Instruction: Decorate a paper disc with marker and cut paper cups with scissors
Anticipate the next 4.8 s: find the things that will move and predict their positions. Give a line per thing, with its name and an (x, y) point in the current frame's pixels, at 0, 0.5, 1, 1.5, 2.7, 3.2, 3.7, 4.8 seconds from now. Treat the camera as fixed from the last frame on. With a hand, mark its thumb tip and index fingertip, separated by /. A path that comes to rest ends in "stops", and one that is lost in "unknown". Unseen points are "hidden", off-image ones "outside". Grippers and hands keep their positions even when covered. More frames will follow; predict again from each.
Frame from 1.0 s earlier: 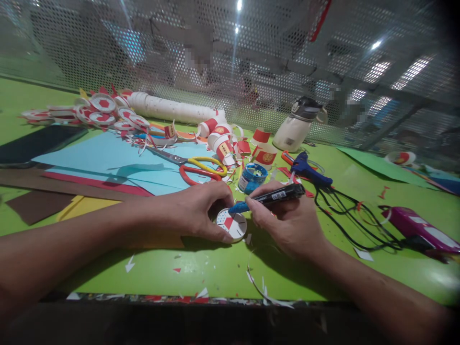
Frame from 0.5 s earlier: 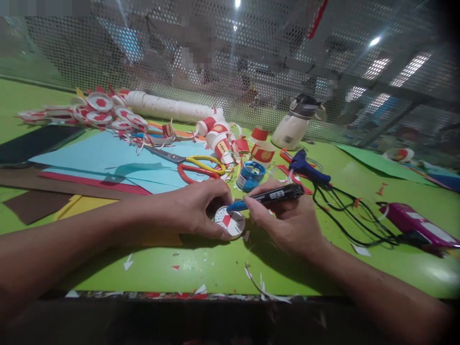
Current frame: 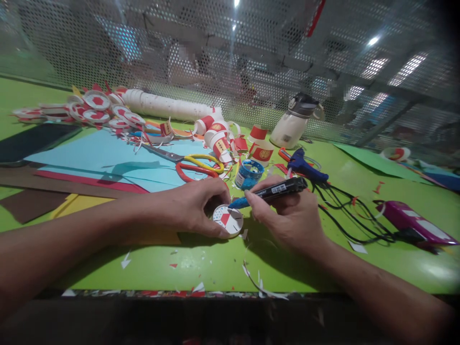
right hand: (246, 196)/(251, 198) (244, 197)/(248, 200) (243, 197)/(251, 201) (242, 200)/(252, 213) (245, 196)/(254, 208) (244, 194)/(257, 211) (246, 195)/(255, 202) (245, 198)/(248, 200)

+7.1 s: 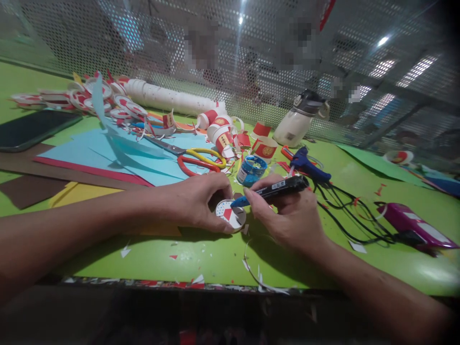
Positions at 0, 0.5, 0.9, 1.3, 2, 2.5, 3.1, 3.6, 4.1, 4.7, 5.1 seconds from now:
black marker with blue tip: (270, 192) (270, 191) (269, 191) (268, 192) (274, 188) (270, 191) (265, 191) (264, 191) (286, 187) (269, 193) (268, 191)
right hand: (247, 193)/(251, 199) (249, 189)/(255, 194) (246, 193)/(252, 194) (245, 196)/(251, 197) (250, 187)/(257, 193) (245, 192)/(252, 195) (242, 196)/(248, 197) (239, 195)/(250, 201) (259, 182)/(263, 191) (246, 192)/(252, 198) (244, 192)/(251, 199)

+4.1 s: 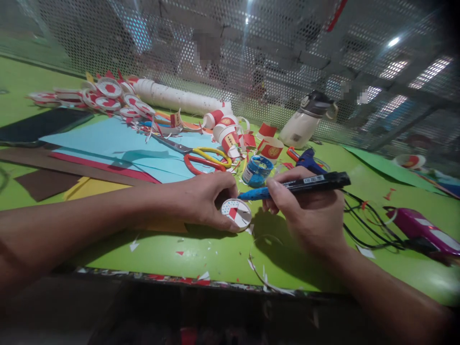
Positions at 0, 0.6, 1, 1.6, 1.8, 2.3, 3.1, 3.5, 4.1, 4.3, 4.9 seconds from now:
black marker with blue tip: (293, 187) (275, 193) (274, 191) (271, 190) (287, 185) (276, 191) (271, 184) (270, 185) (302, 171) (297, 170) (294, 170)
left hand: (239, 230)/(232, 204) (239, 229)/(234, 204) (239, 229)/(234, 204) (240, 228)/(232, 205) (238, 230)/(233, 203) (239, 228)/(233, 204) (237, 228)/(233, 202) (240, 228)/(232, 203) (237, 229)/(233, 203) (240, 231)/(234, 204) (238, 233)/(245, 209)
right hand: (265, 182)/(269, 190) (252, 192)/(258, 197) (250, 191)/(257, 198) (245, 194)/(256, 198) (261, 181)/(268, 193) (254, 186)/(262, 198) (251, 180)/(265, 206) (248, 182)/(261, 204) (284, 158)/(288, 189) (280, 159)/(284, 186) (279, 159)/(280, 182)

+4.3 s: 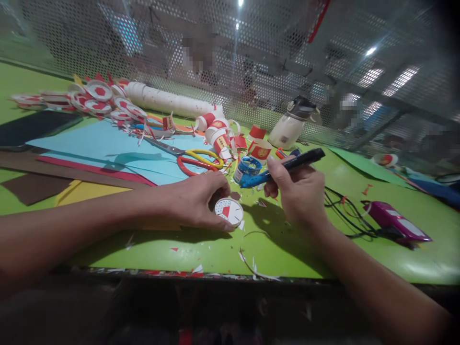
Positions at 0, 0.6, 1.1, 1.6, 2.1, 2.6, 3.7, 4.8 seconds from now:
black marker with blue tip: (281, 169) (279, 169) (278, 170) (279, 166) (335, 118) (294, 128) (259, 156) (295, 128)
left hand: (232, 227)/(227, 202) (230, 228)/(237, 206) (227, 226)/(227, 203) (228, 221)/(224, 203) (227, 214)/(221, 204) (224, 216)/(226, 197) (223, 220)/(236, 200) (231, 220)/(236, 204)
right hand: (267, 159)/(271, 184) (265, 159)/(267, 180) (263, 164)/(262, 168) (263, 166)/(260, 163) (312, 120)/(313, 127) (283, 121)/(280, 121) (248, 161)/(249, 162) (283, 120)/(284, 135)

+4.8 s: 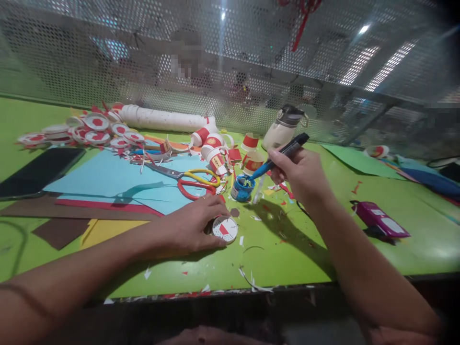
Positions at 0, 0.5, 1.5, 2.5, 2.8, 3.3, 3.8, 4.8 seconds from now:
black marker with blue tip: (279, 157) (256, 194) (266, 210) (257, 214) (255, 215) (255, 215) (254, 215) (258, 215)
right hand: (267, 150)/(270, 162) (248, 188)/(251, 194) (248, 209)/(248, 210) (242, 214)/(243, 215) (240, 216)/(239, 216) (241, 217)/(240, 216) (239, 218)/(239, 217) (243, 216)/(243, 215)

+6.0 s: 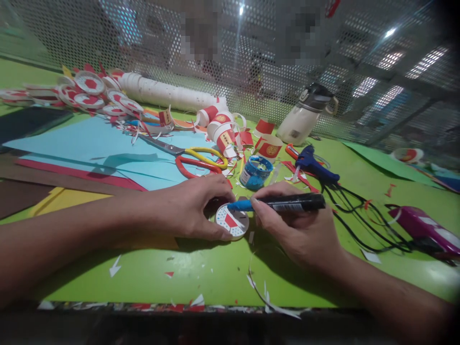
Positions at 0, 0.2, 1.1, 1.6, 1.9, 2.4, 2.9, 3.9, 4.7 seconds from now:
black marker with blue tip: (276, 204) (276, 205) (283, 202) (280, 202) (279, 203) (286, 203) (287, 202) (281, 205) (290, 205)
right hand: (253, 203)/(254, 206) (254, 204)/(255, 208) (258, 200)/(260, 202) (257, 201)/(258, 203) (257, 202)/(260, 207) (263, 202)/(264, 204) (262, 200)/(266, 205) (256, 206)/(261, 213) (264, 200)/(267, 203)

